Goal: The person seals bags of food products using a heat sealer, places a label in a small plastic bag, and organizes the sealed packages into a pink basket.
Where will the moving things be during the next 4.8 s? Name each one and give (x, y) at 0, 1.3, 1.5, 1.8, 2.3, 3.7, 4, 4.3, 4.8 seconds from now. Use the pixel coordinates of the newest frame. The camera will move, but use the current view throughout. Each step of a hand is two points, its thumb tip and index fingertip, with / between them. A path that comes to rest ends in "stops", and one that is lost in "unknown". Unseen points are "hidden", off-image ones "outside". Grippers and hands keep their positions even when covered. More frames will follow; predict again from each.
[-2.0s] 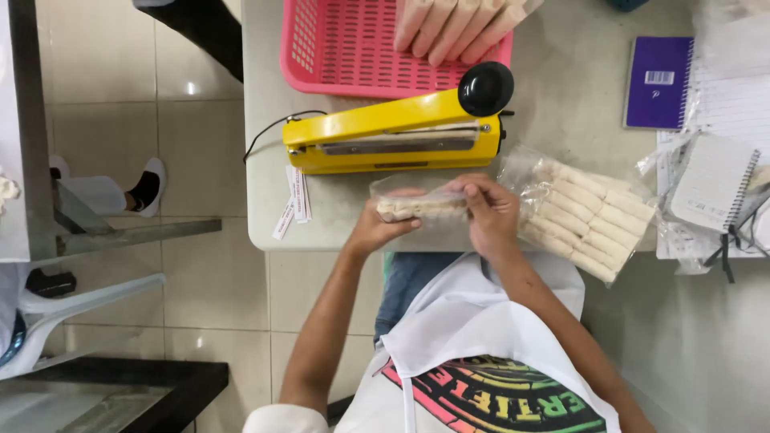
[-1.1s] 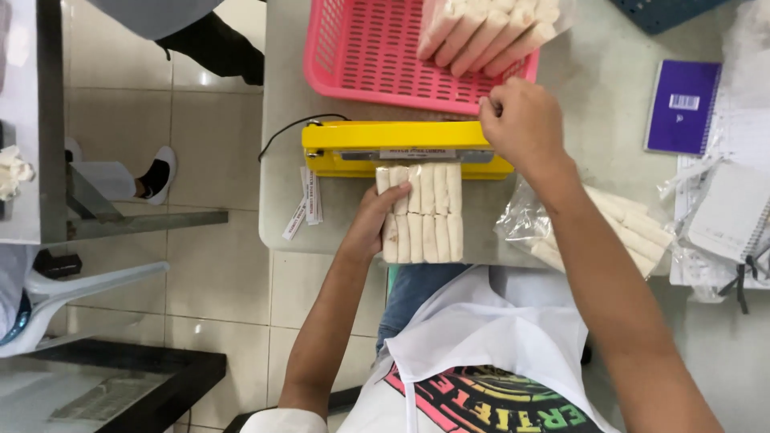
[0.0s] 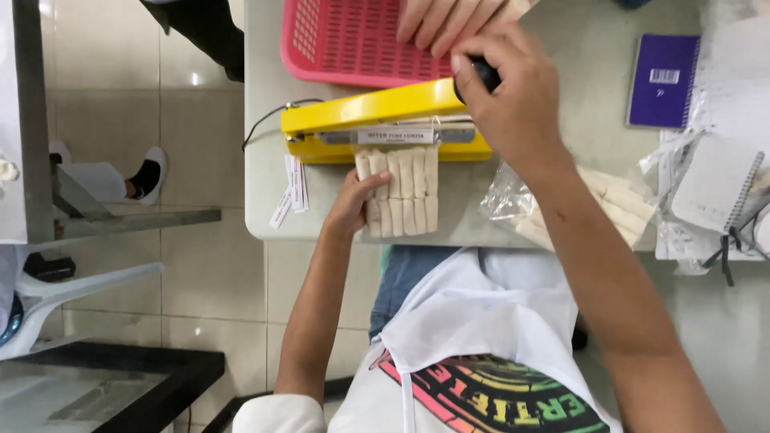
clear bag of spring rolls: (398, 189) outside (360, 21) stops
clear bag of spring rolls: (592, 207) (601, 211) (671, 229) (557, 236) (463, 220) (446, 232) (451, 233) (447, 236) (455, 244)
left hand: (389, 177)/(391, 162) outside (334, 33)/(318, 18) (536, 262)/(554, 221) (455, 233)/(460, 206) (435, 234)/(439, 220) (439, 237)/(444, 213) (435, 228)/(443, 218) (437, 227)/(445, 228)
right hand: (454, 57)/(455, 51) (547, 230)/(533, 222) (705, 272)/(691, 263) (613, 277)/(616, 266) (477, 226)/(474, 210) (455, 237)/(453, 219) (454, 242)/(450, 216) (457, 232)/(452, 219) (463, 227)/(457, 227)

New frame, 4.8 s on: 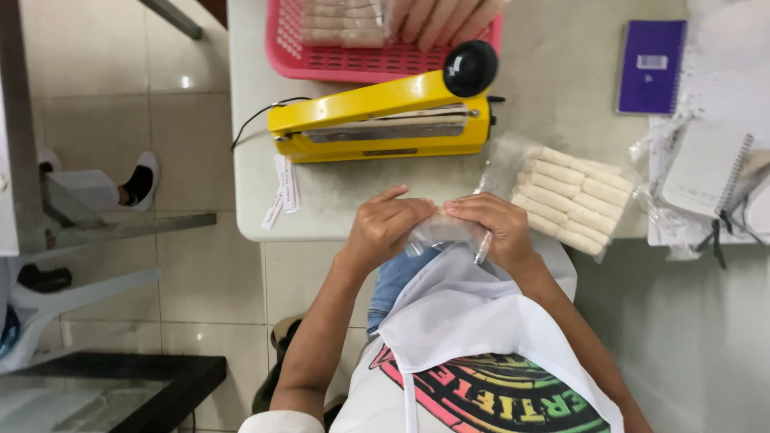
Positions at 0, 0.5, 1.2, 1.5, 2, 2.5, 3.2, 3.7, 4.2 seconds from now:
clear bag of spring rolls: (443, 231) (448, 239) (409, 178) (405, 175) (388, 169) (389, 172) (389, 168) (387, 177) (400, 208)
yellow heat sealer with black knob: (381, 123) (381, 123) (381, 123) (381, 123) (372, 108) (378, 121) (379, 117) (373, 118) (382, 121)
left hand: (425, 216)/(434, 217) (424, 277)/(445, 204) (404, 180)/(394, 150) (394, 173)/(385, 150) (373, 167)/(369, 148) (379, 168)/(368, 146) (384, 160)/(378, 152) (381, 191)/(378, 170) (386, 226)/(379, 193)
right hand: (452, 215)/(446, 215) (476, 223)/(466, 224) (439, 109)/(443, 115) (425, 96)/(436, 104) (400, 63)/(441, 82) (453, 76)/(471, 92) (452, 76)/(466, 95) (479, 67)/(491, 41) (427, 209)/(425, 204)

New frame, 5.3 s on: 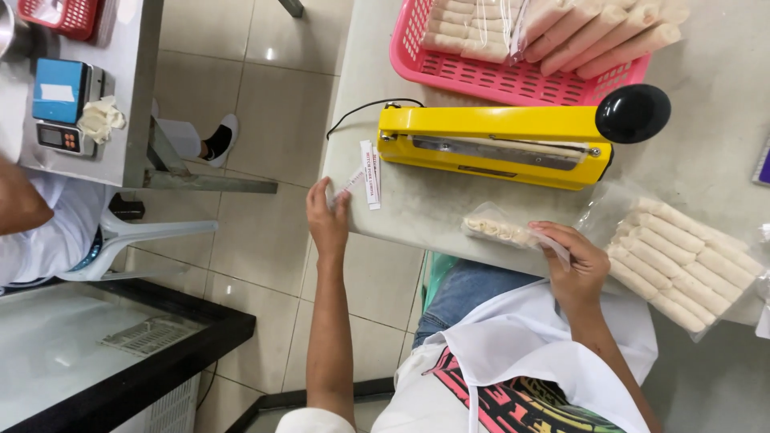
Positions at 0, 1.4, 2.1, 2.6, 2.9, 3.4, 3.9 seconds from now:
clear bag of spring rolls: (505, 231) (509, 230) (541, 244) (536, 245) (539, 249) (543, 250) (548, 250)
white printed paper label: (349, 186) (513, 209) (544, 233) (540, 234) (544, 244) stops
left hand: (347, 193)/(328, 178) (501, 208)/(515, 206) (551, 273)/(558, 238) (543, 237)/(556, 231) (559, 246)/(543, 241) (543, 269)/(540, 240) (543, 259)/(524, 246)
right hand: (538, 234)/(535, 233) (564, 237)/(546, 235) (552, 240)/(542, 234) (553, 239)/(542, 240) (554, 243)/(544, 239) (551, 241)/(543, 241) (548, 244)/(544, 236)

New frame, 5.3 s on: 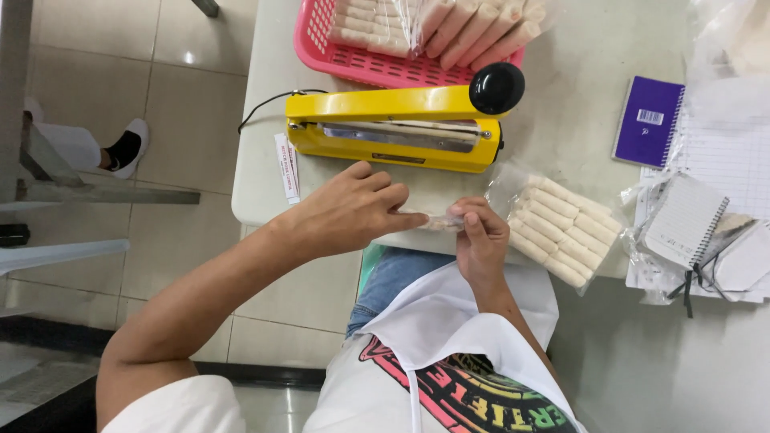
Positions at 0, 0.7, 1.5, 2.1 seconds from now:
clear bag of spring rolls: (436, 221) (418, 213) (408, 195) (410, 191)
white printed paper label: (443, 220) (427, 164) (416, 141) (417, 138)
left hand: (402, 215)/(414, 222) (414, 184)/(410, 182) (411, 147)/(408, 155) (419, 142)/(405, 152)
right hand: (471, 213)/(457, 211) (477, 136)/(475, 147) (472, 95)/(476, 101) (474, 104)/(483, 112)

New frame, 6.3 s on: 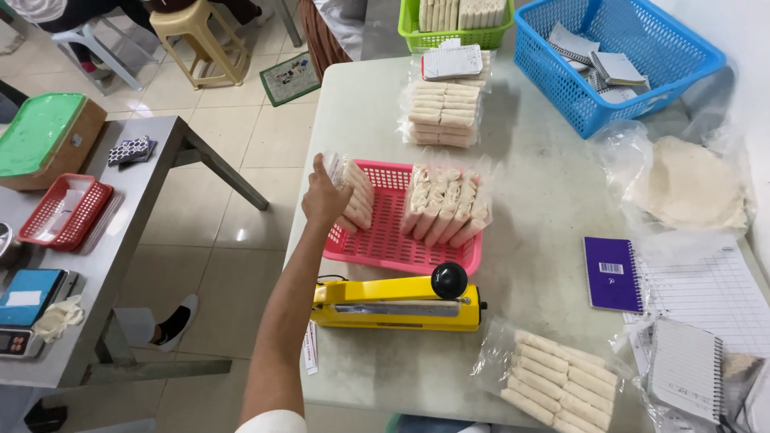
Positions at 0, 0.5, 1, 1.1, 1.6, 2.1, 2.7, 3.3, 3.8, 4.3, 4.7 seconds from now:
clear bag of spring rolls: (556, 380) (556, 380) (556, 380) (556, 380) (556, 380) (556, 380) (556, 380) (540, 388) (525, 418) outside (408, 418)
left hand: (350, 189)/(318, 158) (377, 218)/(384, 207) (369, 229)/(371, 211) (369, 227)/(371, 209) (370, 215)/(367, 201) (373, 207)/(377, 192) (566, 375)/(579, 353) (490, 372)/(491, 339) (500, 391)/(499, 403) (475, 416)/(468, 384) (417, 381)/(421, 375)

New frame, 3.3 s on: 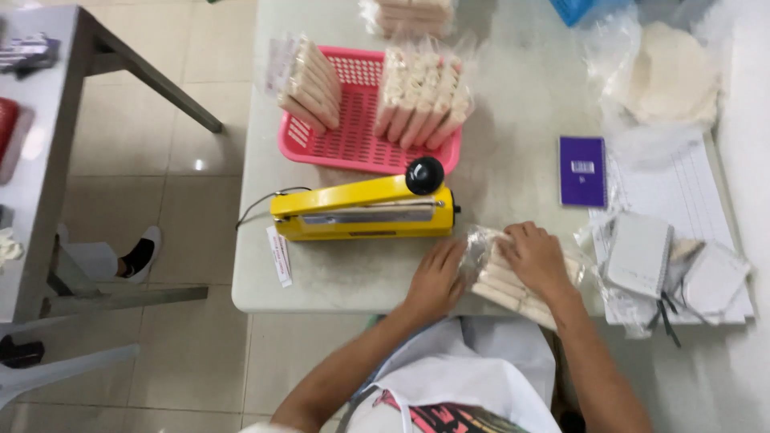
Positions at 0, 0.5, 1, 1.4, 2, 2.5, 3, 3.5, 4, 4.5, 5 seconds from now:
clear bag of spring rolls: (520, 277) (506, 302) (422, 395) (390, 306) (365, 307) (372, 304) (382, 304) (390, 303) (393, 295) (388, 286) (374, 267)
left hand: (465, 273)/(467, 243) (474, 290)/(472, 301) (452, 310)/(446, 282) (395, 284)/(399, 279) (386, 285)/(395, 280) (381, 277)/(393, 269) (402, 303)/(405, 273) (403, 293)/(407, 277) (408, 293)/(414, 271) (408, 282)/(411, 277) (405, 288)/(407, 268)
right hand: (498, 244)/(506, 235) (473, 238)/(482, 244) (492, 280)/(488, 283) (439, 287)/(436, 279) (429, 287)/(417, 280) (421, 292)/(416, 275) (421, 301)/(421, 272) (425, 294)/(421, 280) (411, 293)/(408, 263) (416, 289)/(407, 268) (420, 282)/(407, 272)

